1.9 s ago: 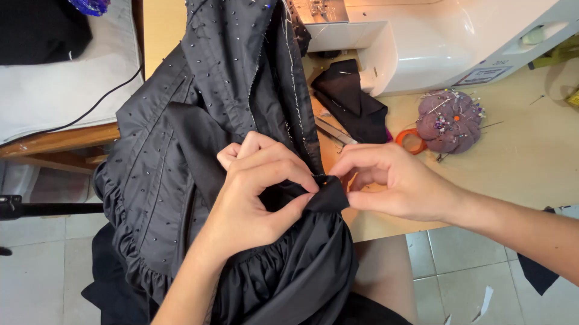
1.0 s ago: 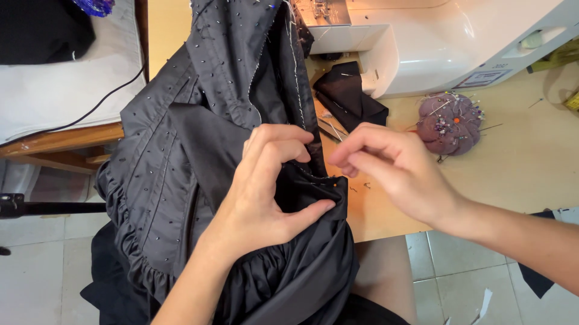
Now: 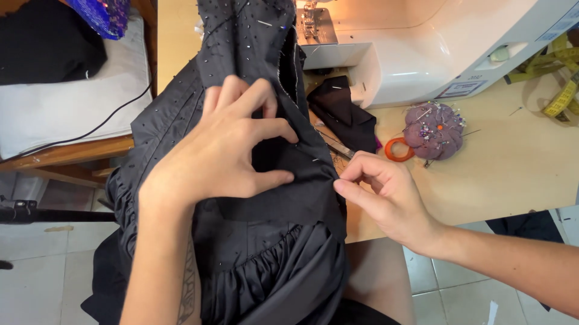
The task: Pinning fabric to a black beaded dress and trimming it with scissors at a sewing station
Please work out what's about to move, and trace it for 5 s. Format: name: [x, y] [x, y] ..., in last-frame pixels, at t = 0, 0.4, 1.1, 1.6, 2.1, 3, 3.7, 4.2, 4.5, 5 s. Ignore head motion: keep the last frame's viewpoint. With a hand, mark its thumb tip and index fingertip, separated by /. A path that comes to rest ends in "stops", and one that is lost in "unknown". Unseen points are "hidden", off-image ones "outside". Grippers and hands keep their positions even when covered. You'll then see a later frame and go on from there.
plain black fabric panel: [280, 185] [281, 185] [281, 157] [284, 158] [285, 154] [279, 160] [278, 160] stops
yellow-headed pin: [323, 161] [323, 161] [327, 159] [334, 156] hidden hidden [332, 169] [333, 163] [338, 163] [332, 161]
left hand: [293, 182]/[292, 145] [284, 175]/[280, 163] [289, 111]/[308, 88] [299, 104]/[290, 83] [308, 96]/[295, 83] [303, 144]/[296, 142] [295, 141]/[291, 141] [297, 155]/[291, 140] [296, 153]/[292, 144] [298, 157]/[292, 146]
right hand: [339, 183]/[345, 194] [339, 183]/[350, 197] [329, 166]/[333, 172] [323, 169]/[321, 157] [312, 162]/[317, 164] [312, 165]/[316, 174] [312, 191]/[324, 183] [315, 177]/[326, 179] [324, 185]/[328, 180] [313, 177]/[324, 173]

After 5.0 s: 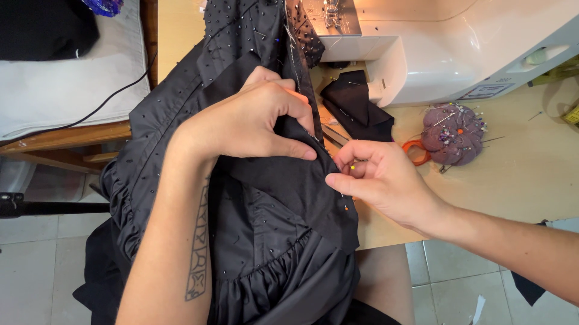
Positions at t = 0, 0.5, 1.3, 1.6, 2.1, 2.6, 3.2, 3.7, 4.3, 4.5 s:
yellow-headed pin: [352, 167] [347, 168] [338, 171] [327, 174] [327, 170] [328, 169] [329, 169] [326, 166] stops
left hand: [314, 160]/[308, 147] [311, 157]/[307, 147] [309, 157]/[305, 146] [308, 157]/[305, 146] [310, 153]/[305, 147] [311, 151]/[306, 146] [315, 148]/[310, 145] [318, 157]/[310, 145] stops
right hand: [327, 181]/[339, 176] [366, 147]/[341, 138] [348, 187]/[341, 185] [335, 190]/[337, 195] [337, 185]/[339, 196] [334, 181]/[338, 192] [334, 180]/[340, 192] [330, 173]/[329, 187] [337, 166]/[337, 190] [333, 167]/[334, 190]

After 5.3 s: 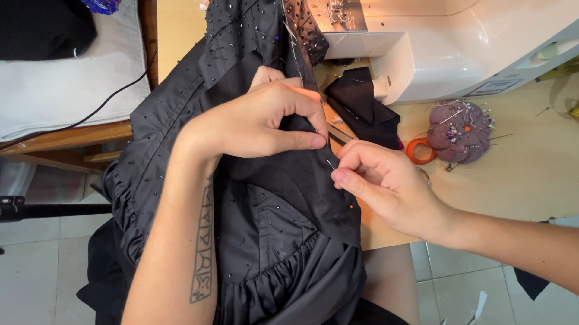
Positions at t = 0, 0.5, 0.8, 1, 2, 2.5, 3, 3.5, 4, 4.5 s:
plain black fabric panel: [291, 166] [293, 165] [293, 165] [293, 165] [296, 169] [299, 166] [299, 143] [296, 140] [300, 154] [300, 164]
yellow-headed pin: [331, 165] [334, 163] [337, 166] [338, 165] [349, 165] [355, 176] [362, 189] stops
left hand: [323, 147]/[321, 149] [328, 142]/[319, 151] [328, 140]/[317, 154] [327, 139]/[317, 153] [332, 155]/[322, 151] [323, 144]/[332, 118] [282, 62]/[299, 39] [286, 66]/[292, 27] [288, 45]/[301, 2] [308, 65]/[349, 30]
right hand: [338, 175]/[342, 187] [340, 175]/[345, 186] [339, 171]/[346, 182] [337, 168]/[349, 179] [336, 186]/[356, 167] [337, 172]/[345, 172] [330, 151]/[337, 153] [318, 121]/[333, 126] [328, 144]/[356, 154] [308, 141]/[333, 143]

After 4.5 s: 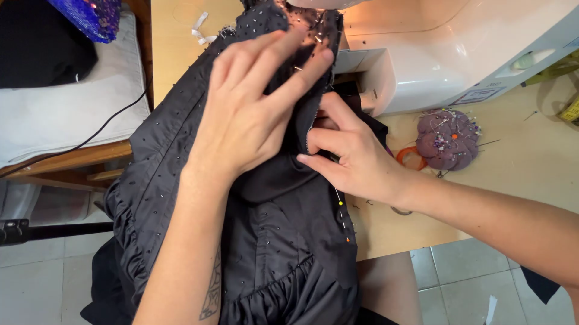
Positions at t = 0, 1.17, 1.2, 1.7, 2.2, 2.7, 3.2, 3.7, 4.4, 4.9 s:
plain black fabric panel: [289, 179] [292, 173] [292, 173] [302, 173] [304, 157] [302, 156] [293, 163] [292, 165] [303, 168] [299, 170]
left hand: [290, 88]/[326, 54] [289, 98]/[258, 113] [293, 106]/[263, 116] [293, 132]/[279, 125] [302, 93]/[278, 80] [294, 74]/[297, 81] [281, 87]/[301, 39] [275, 98]/[269, 37] [289, 90]/[318, 66] [295, 97]/[291, 39]
right hand: [298, 156]/[321, 157] [327, 153]/[352, 152] [326, 152]/[351, 152] [332, 152]/[351, 152] [331, 147]/[334, 127] [311, 135]/[333, 140] [288, 146]/[295, 140] [300, 149]/[325, 145] [316, 150]/[347, 148] [310, 146]/[341, 144]

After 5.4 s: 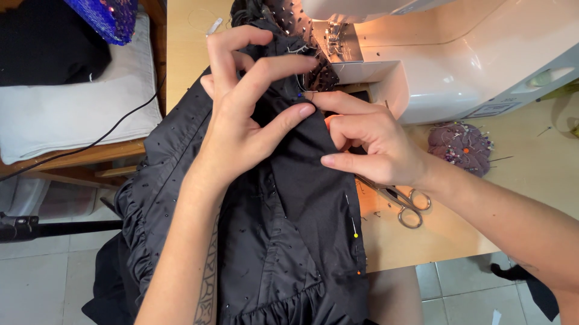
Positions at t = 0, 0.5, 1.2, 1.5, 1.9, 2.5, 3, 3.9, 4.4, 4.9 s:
plain black fabric panel: [311, 181] [308, 179] [309, 174] [312, 192] [316, 193] [317, 197] [312, 201] [312, 195] stops
left hand: [313, 106]/[311, 64] [302, 94]/[305, 91] [284, 75]/[292, 74] [330, 112]/[330, 107] [309, 141]/[323, 144] [325, 158]/[317, 153] [299, 170]/[290, 166] [296, 150]/[303, 151] [301, 138]/[315, 132] [306, 123]/[305, 131]
right hand: [322, 158]/[354, 157] [317, 151]/[347, 157] [315, 167]/[326, 157] [313, 171]/[327, 165] [327, 167]/[340, 162] [331, 189]/[346, 182] [328, 187]/[337, 188] [326, 181]/[339, 183] [322, 174]/[339, 177] [322, 161]/[339, 168]

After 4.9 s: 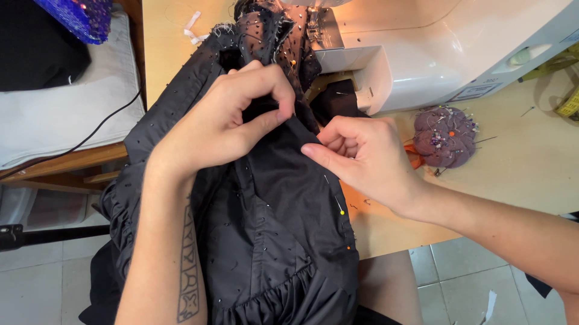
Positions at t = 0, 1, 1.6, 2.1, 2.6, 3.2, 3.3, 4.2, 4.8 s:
black beaded dress: [237, 199] [240, 196] [249, 164] [258, 163] [246, 170] [220, 208] [219, 209] [225, 207] [225, 206]
plain black fabric panel: [294, 181] [300, 180] [295, 169] [298, 170] [290, 174] [275, 191] [273, 193] [283, 192] [283, 189]
silver sewing pin: hidden hidden hidden hidden hidden [320, 144] [303, 159] [292, 149] [297, 156]
left hand: [285, 111]/[284, 119] [308, 119]/[300, 123] [304, 116]/[296, 118] [306, 119]/[299, 118] [299, 117]/[294, 120] [276, 126]/[269, 129] [271, 127]/[264, 130] [282, 137]/[270, 134] [277, 128]/[264, 118]
right hand: [306, 151]/[324, 156] [337, 134]/[339, 140] [439, 129]/[426, 131] [446, 147]/[447, 140] [452, 133]/[445, 149] [343, 165]/[350, 174] [313, 180]/[320, 187] [291, 163]/[303, 170] [302, 173]/[311, 182]

